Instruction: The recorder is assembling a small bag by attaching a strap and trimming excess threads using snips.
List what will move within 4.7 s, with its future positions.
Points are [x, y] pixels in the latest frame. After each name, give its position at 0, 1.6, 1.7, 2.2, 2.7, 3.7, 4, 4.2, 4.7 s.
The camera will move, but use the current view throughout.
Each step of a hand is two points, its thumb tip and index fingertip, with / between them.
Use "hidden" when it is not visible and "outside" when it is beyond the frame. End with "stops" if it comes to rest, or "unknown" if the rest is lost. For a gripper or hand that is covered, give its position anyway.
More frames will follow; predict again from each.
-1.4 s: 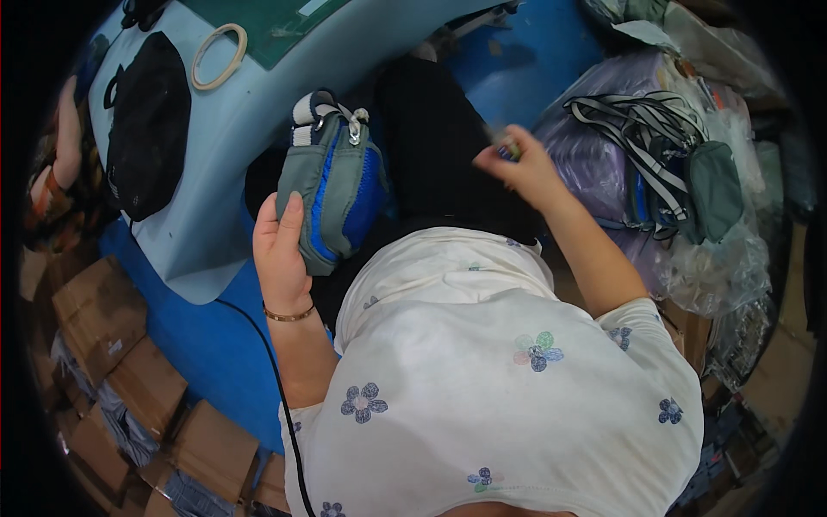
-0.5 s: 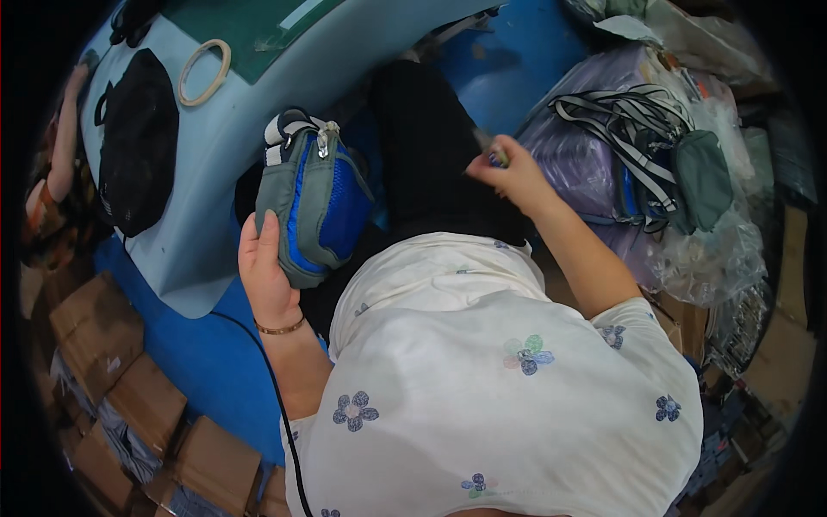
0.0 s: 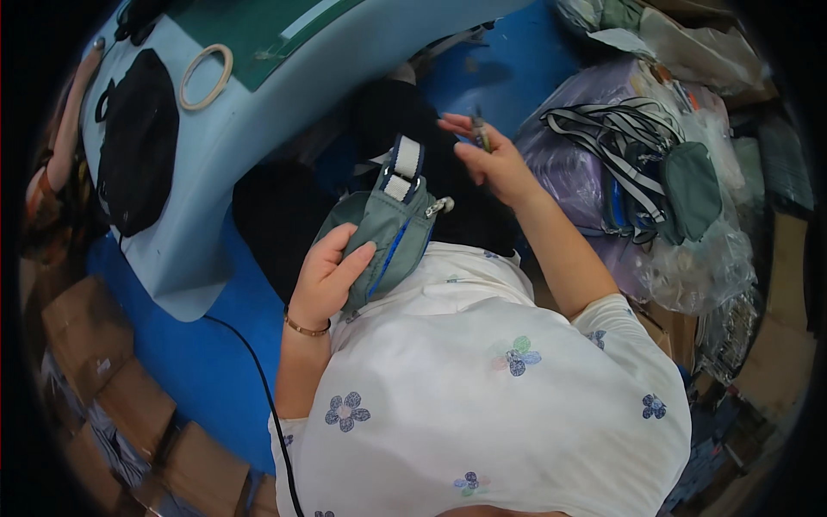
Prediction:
grey-green and blue bag with striped strap: [381, 235] [369, 235] [364, 234] [380, 228] [367, 205] [378, 211] stops
thread snips: [479, 132] [416, 148] [413, 148] [420, 148] [430, 209] [435, 195] [445, 216] [436, 231] [441, 235]
left hand: [368, 249]/[371, 243] outside outside/[231, 491] [368, 227]/[351, 192] [376, 217]/[370, 208] [384, 221]/[374, 202] [384, 224]/[374, 204] [388, 224]/[379, 206] [396, 227]/[386, 210]
right hand: [459, 144]/[451, 122] [402, 155]/[405, 171] [395, 158]/[399, 174] [406, 157]/[400, 165] [403, 228]/[411, 227] [415, 224]/[428, 195] [443, 240]/[444, 201] [447, 252]/[436, 208] [449, 254]/[444, 215]

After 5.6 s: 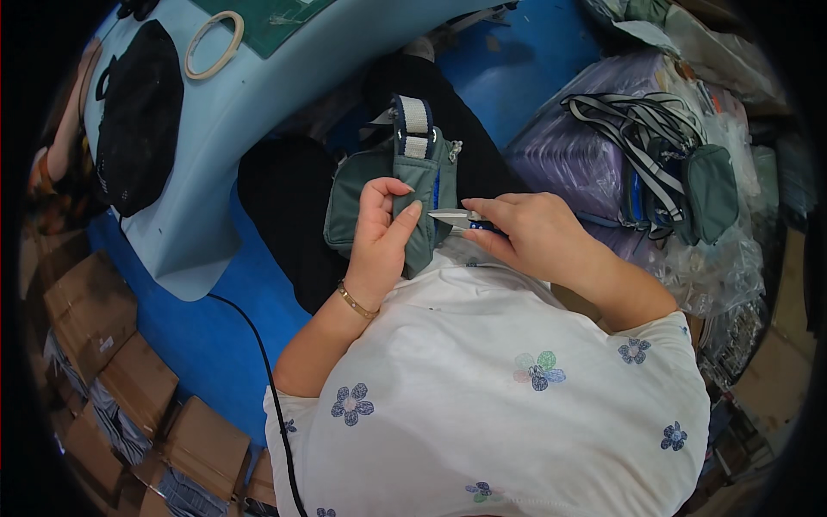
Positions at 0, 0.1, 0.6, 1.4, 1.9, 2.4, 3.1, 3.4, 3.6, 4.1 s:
grey-green and blue bag with striped strap: [404, 191] [404, 192] [404, 192] [405, 192] [405, 192] [403, 194] [394, 207] [395, 207] [394, 206] [397, 214]
thread snips: [466, 218] [466, 219] [469, 220] [473, 227] [471, 231] [470, 210] [455, 227] [451, 242] [464, 210] [451, 118]
left hand: [415, 209]/[407, 188] [415, 208]/[407, 188] [418, 208]/[409, 189] [425, 211]/[417, 190] [420, 207]/[413, 187] [410, 204]/[402, 183] [409, 232]/[409, 210] [412, 231]/[413, 210] [408, 226]/[406, 206] [389, 224]/[387, 197]

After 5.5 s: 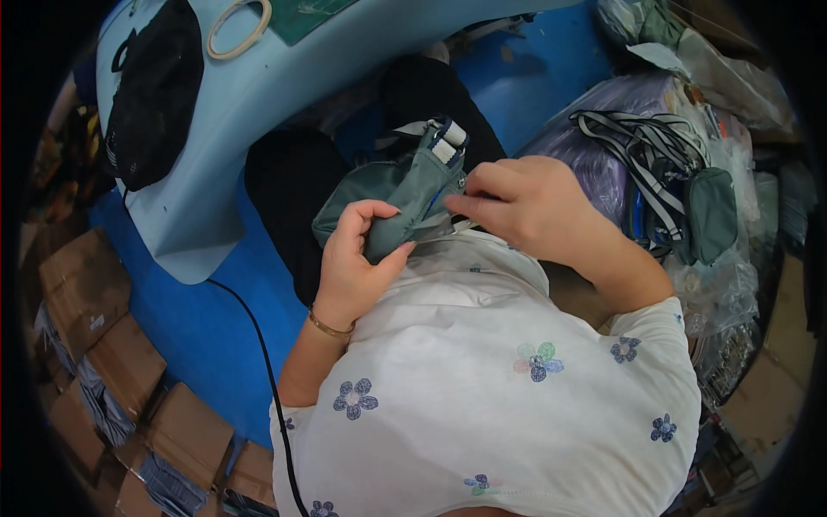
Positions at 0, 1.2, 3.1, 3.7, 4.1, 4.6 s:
grey-green and blue bag with striped strap: [394, 198] [410, 190] [417, 195] [350, 216] [370, 229] [390, 243]
thread snips: [463, 224] [476, 225] [490, 204] [412, 134] [408, 152] [443, 164]
left hand: [410, 248]/[392, 211] [426, 227]/[411, 210] [398, 215]/[381, 198] [290, 217]/[286, 210] [360, 219]/[327, 206] [377, 216]/[377, 187]
right hand: [483, 217]/[463, 202] [476, 249]/[467, 251] [486, 234]/[478, 229] [392, 163]/[400, 147] [384, 178]/[401, 164] [416, 190]/[422, 178]

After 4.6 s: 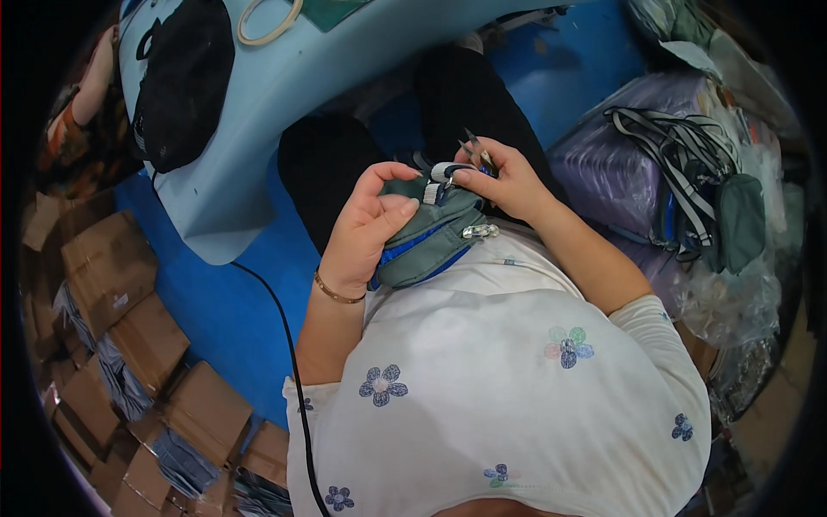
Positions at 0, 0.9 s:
grey-green and blue bag with striped strap: [424, 233] [405, 208]
thread snips: [479, 155] [520, 205]
left hand: [412, 205]/[413, 175] [404, 258]/[411, 250]
right hand: [452, 180]/[457, 169] [497, 238]/[502, 213]

